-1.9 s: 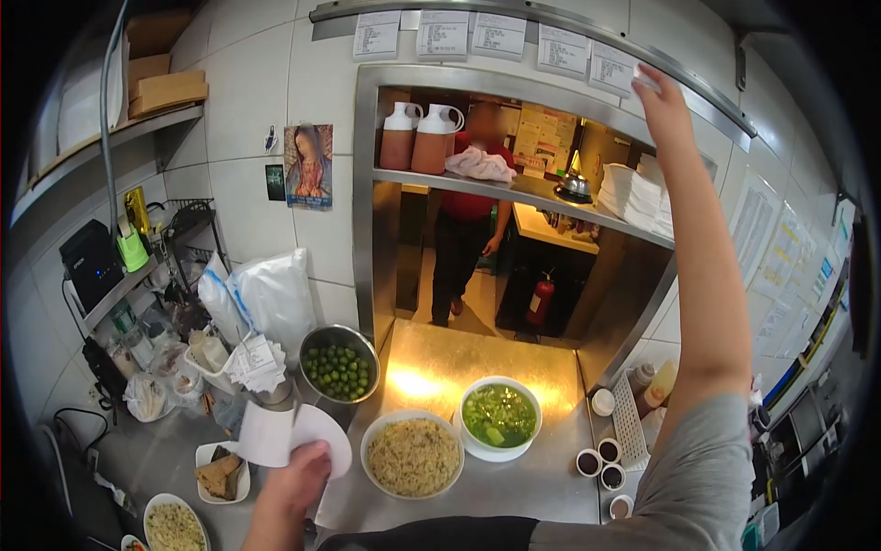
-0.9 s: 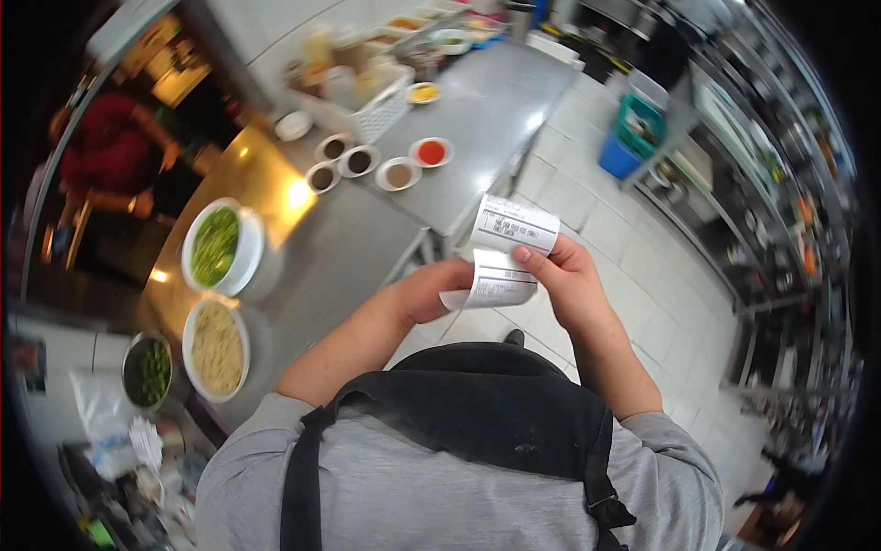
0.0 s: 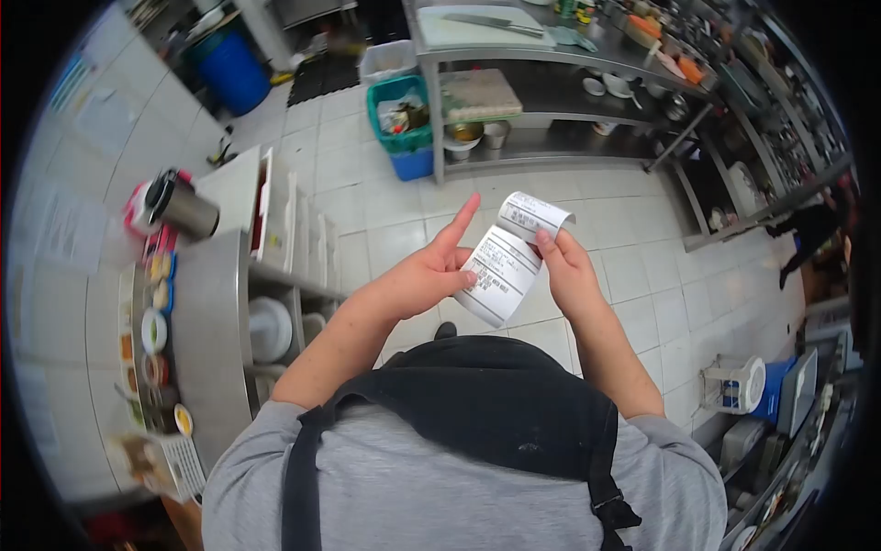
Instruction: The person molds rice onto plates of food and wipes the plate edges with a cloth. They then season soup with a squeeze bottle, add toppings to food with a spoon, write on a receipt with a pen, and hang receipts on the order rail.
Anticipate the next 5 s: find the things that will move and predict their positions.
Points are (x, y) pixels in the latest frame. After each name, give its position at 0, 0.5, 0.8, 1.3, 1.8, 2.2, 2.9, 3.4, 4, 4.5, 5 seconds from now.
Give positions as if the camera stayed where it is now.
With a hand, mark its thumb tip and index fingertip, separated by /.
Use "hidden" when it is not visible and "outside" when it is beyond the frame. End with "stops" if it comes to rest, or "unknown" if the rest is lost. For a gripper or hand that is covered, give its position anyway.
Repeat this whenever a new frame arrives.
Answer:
long printed receipt: (498, 277) (544, 61) outside outside hidden hidden hidden hidden hidden hidden hidden
short printed receipt: (534, 216) (605, 181) (624, 182) (648, 183) (665, 184) (783, 138) (819, 248) (819, 253) (825, 222) (839, 176) hidden
left hand: (476, 280)/(485, 208) (530, 60)/(551, 51) outside outside outside (768, 120)/(769, 135) (817, 247)/(818, 254) (815, 247)/(820, 253) (819, 222)/(822, 219) (835, 175)/(837, 171) unknown
right hand: (537, 234)/(526, 222) (616, 183)/(610, 183) (610, 217)/(603, 216) (624, 173)/(626, 175) (672, 188)/(671, 189) (784, 151)/(781, 150) (814, 253)/(811, 256) (817, 258)/(816, 260) (797, 291)/(794, 296) (807, 277)/(805, 280) (802, 279)/(800, 282)

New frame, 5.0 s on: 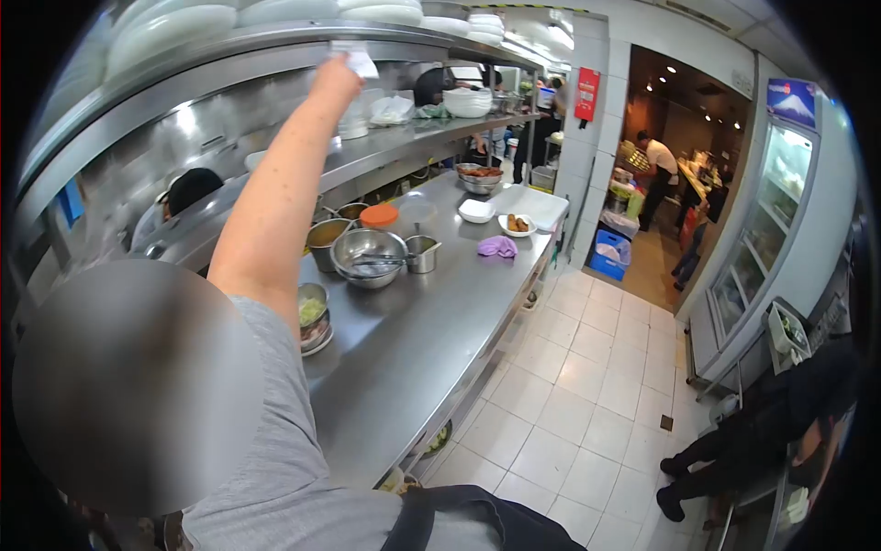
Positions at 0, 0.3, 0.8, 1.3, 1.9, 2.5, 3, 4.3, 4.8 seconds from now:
left hand: (353, 63)/(344, 45) (409, 89)/(376, 77) outside outside unknown

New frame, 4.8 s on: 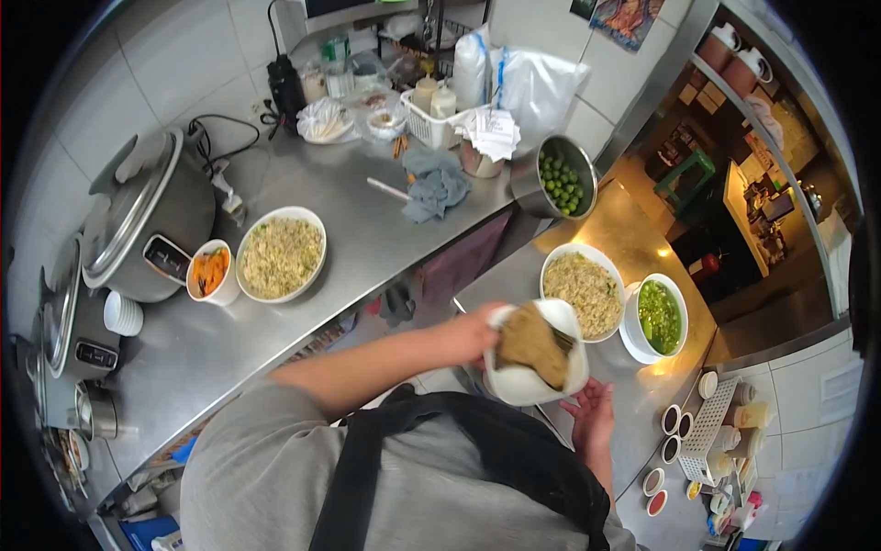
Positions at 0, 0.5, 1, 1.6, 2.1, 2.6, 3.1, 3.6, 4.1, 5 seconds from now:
square white dish with leaf-wrapped sticky rice: (535, 351) (618, 407) (644, 421) (698, 484) outside outside outside stops
left hand: (496, 328)/(512, 299) (584, 391)/(599, 368) (582, 407)/(591, 393) (628, 455)/(640, 438) (668, 543)/(671, 534) (675, 539)/(677, 528) (677, 540)/(679, 528) (678, 540)/(679, 529) (682, 537)/(683, 528) (686, 536)/(687, 527)
right hand: (606, 379)/(578, 371) (658, 427)/(644, 402) (627, 443)/(607, 439) (620, 528)/(626, 506) outside (721, 546)/(723, 546) (729, 538)/(728, 537) (723, 531)/(721, 530) (721, 534)/(720, 533) (710, 545)/(709, 544)

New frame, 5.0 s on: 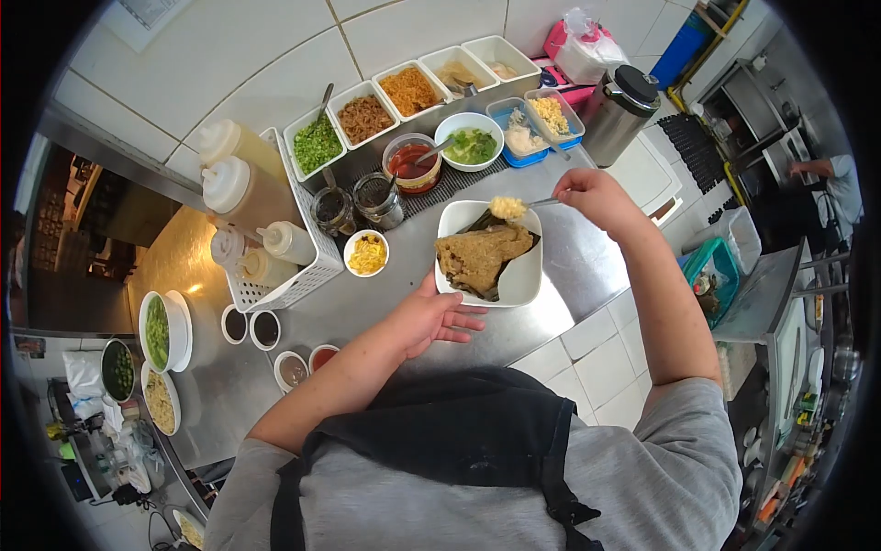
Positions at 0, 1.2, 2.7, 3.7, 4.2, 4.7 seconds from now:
square white dish with leaf-wrapped sticky rice: (489, 253) (488, 252) (490, 252) (400, 328) (227, 430) (229, 414)
metal spoon: (531, 205) (518, 206) (535, 194) (568, 118) hidden hidden
left hand: (459, 290)/(460, 265) (461, 290)/(456, 260) (458, 287)/(455, 258) (354, 385)/(347, 333) (241, 466)/(232, 445) (228, 477)/(224, 453)
right hand: (563, 191)/(561, 192) (552, 199)/(550, 198) (569, 195)/(565, 193) (587, 126)/(581, 114) (477, 158)/(467, 123) (270, 488)/(264, 490)

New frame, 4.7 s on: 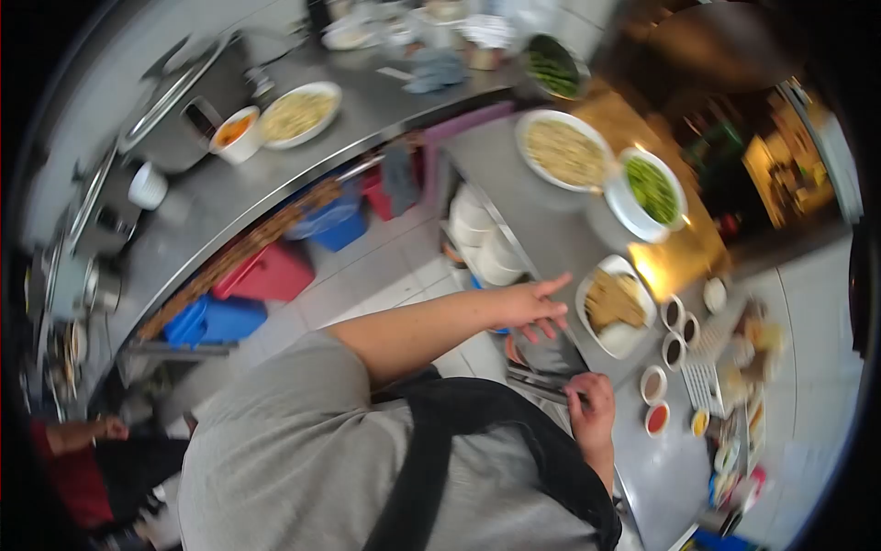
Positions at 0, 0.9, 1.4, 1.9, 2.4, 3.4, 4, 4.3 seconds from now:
small wooden utensil: hidden hidden (178, 317) (203, 338) (439, 303) (617, 355) stops
white plate of fried rice: (564, 150) (564, 150) (564, 150) (564, 150) (564, 150) (564, 150) (579, 137) (589, 129)
left hand: (558, 300)/(555, 274) (231, 305)/(236, 298) (169, 322)/(170, 317) (199, 342)/(200, 341) (418, 309)/(423, 279) (516, 245)/(522, 233) (548, 132)/(538, 121) (554, 119)/(551, 114)
right hand: (580, 384)/(581, 379) (472, 186)/(440, 161) (470, 185)/(438, 163) (461, 185)/(432, 159) (424, 312)/(431, 291) (686, 256)/(686, 251) (653, 235)/(652, 233) (651, 250)/(648, 248)

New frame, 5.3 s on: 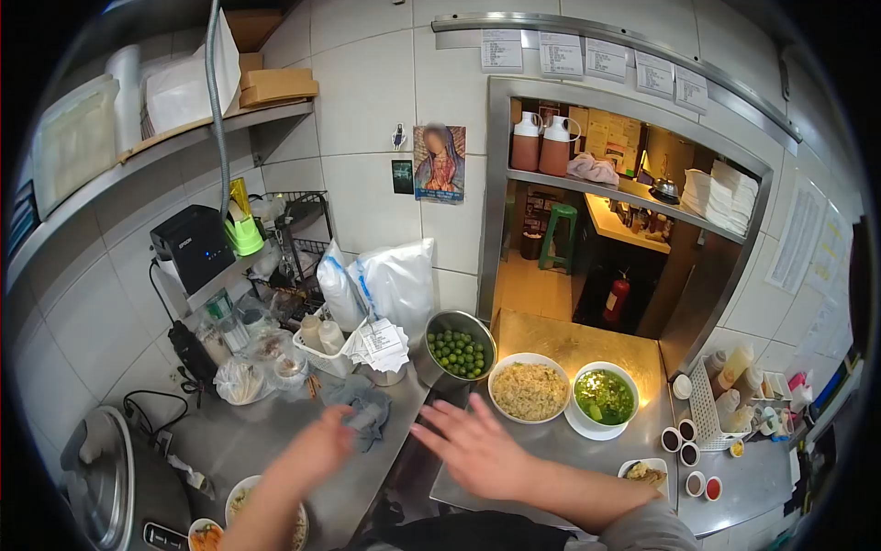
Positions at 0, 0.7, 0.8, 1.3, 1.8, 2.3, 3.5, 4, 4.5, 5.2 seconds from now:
pen: (346, 422) (589, 49) (589, 87) (498, 471) (516, 467) (527, 465) (523, 472) (518, 479) (523, 480) (544, 468)
white order receipt: (560, 55) (550, 54) (543, 55) (473, 450) (484, 467) stops
left hand: (346, 433)/(344, 409) (315, 421)/(316, 411) (318, 419)/(320, 407) (465, 457)/(453, 418) (480, 472)/(481, 462) (489, 485)/(486, 455) (492, 482)/(479, 448) (492, 483)/(486, 454) stops
right hand: (451, 453)/(420, 422) (567, 55)/(570, 67) (562, 55)/(564, 65) (499, 471)/(501, 466) (512, 469)/(524, 479) (517, 452)/(505, 463) (506, 455)/(507, 465) (497, 464)/(497, 473) (504, 464)/(506, 471) (535, 453)/(531, 453)

